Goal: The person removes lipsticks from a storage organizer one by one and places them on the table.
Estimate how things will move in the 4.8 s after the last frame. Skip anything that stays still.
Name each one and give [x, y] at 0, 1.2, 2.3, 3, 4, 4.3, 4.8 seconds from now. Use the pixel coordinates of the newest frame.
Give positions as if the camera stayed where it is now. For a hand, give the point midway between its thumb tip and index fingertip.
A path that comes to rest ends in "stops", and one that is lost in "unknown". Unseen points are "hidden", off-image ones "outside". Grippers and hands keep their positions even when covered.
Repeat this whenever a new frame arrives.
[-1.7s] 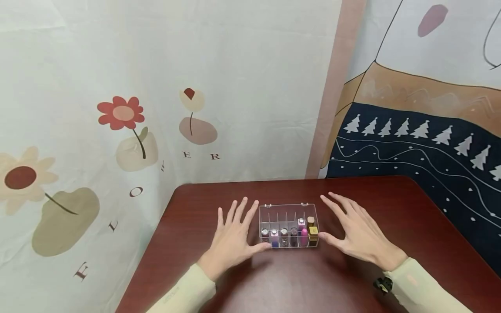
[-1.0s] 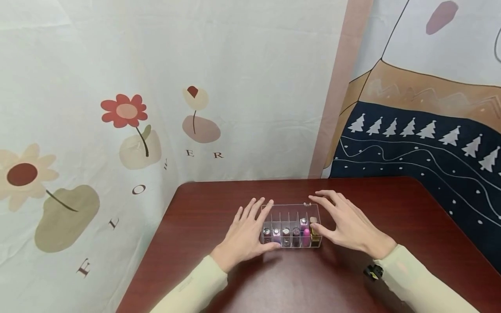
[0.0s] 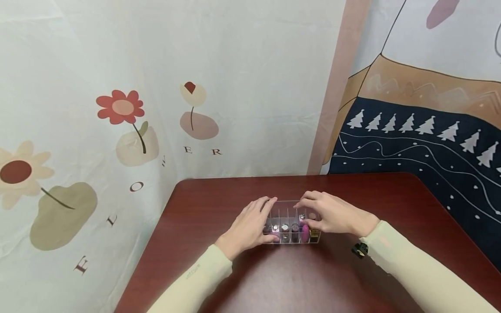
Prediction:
pink and blue gradient lipstick: [301, 221] [301, 222] [301, 221] [302, 217] [309, 204] [313, 199] [324, 191]
right hand: [294, 217] [294, 221] [295, 220] [296, 215] [305, 203] [311, 197] [322, 190]

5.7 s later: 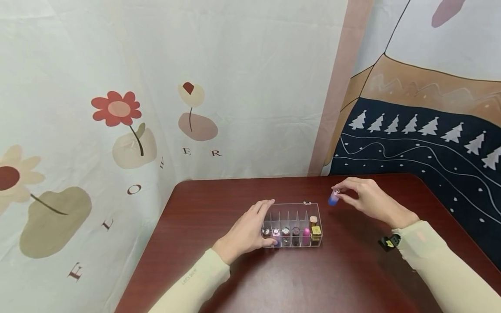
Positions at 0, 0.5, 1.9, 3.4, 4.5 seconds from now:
pink and blue gradient lipstick: [334, 198] [335, 202] [334, 206] stops
right hand: [330, 195] [331, 199] [328, 202] [313, 213] [308, 220]

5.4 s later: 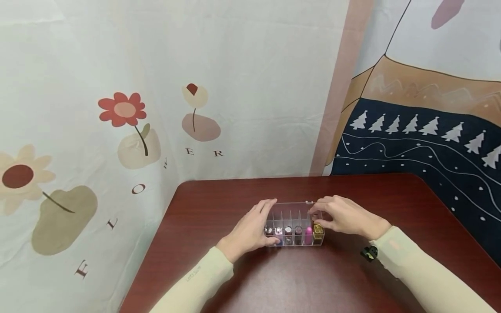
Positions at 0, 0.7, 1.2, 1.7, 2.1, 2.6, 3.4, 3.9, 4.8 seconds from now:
slim brown lipstick: [315, 220] [316, 220] [316, 219] [317, 219] [318, 218] [319, 214] [324, 203] [333, 198] [347, 195]
right hand: [307, 220] [308, 220] [309, 222] [311, 219] [313, 215] [315, 211] [322, 199] [331, 196] [346, 191]

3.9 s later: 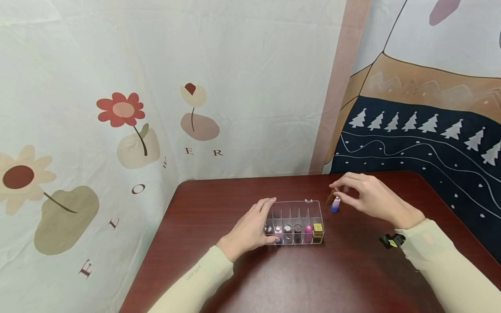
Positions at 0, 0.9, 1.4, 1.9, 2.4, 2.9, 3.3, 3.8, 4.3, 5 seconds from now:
slim brown lipstick: [331, 197] [346, 194] [350, 196] [348, 201] [346, 203] [345, 204] [344, 204] [345, 205] [347, 201] [347, 201]
right hand: [329, 194] [344, 189] [347, 191] [345, 196] [342, 199] stops

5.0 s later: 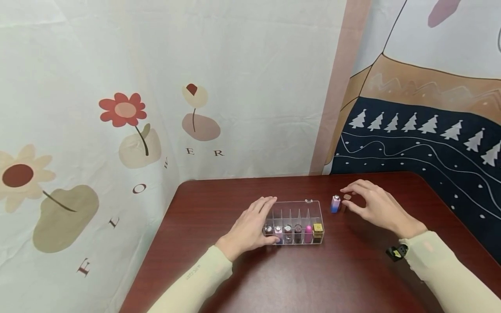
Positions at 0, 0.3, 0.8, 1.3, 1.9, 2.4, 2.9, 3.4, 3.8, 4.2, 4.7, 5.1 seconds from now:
right hand: [338, 199] [332, 202] [324, 207] [317, 216] [311, 225] [310, 229] [310, 230] [310, 232] [308, 231] [309, 229] [312, 226] [313, 222]

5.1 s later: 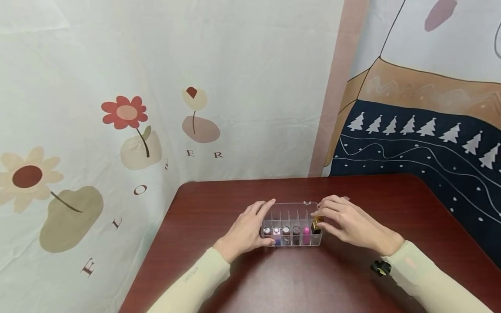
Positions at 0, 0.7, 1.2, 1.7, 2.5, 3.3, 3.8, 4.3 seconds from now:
gold and black square lipstick: [317, 225] [319, 216] [322, 211] [334, 206] [349, 199] [361, 198] [362, 199] [359, 202]
right hand: [310, 223] [314, 214] [316, 206] [328, 202] [345, 195] [356, 195] [356, 196] [353, 198]

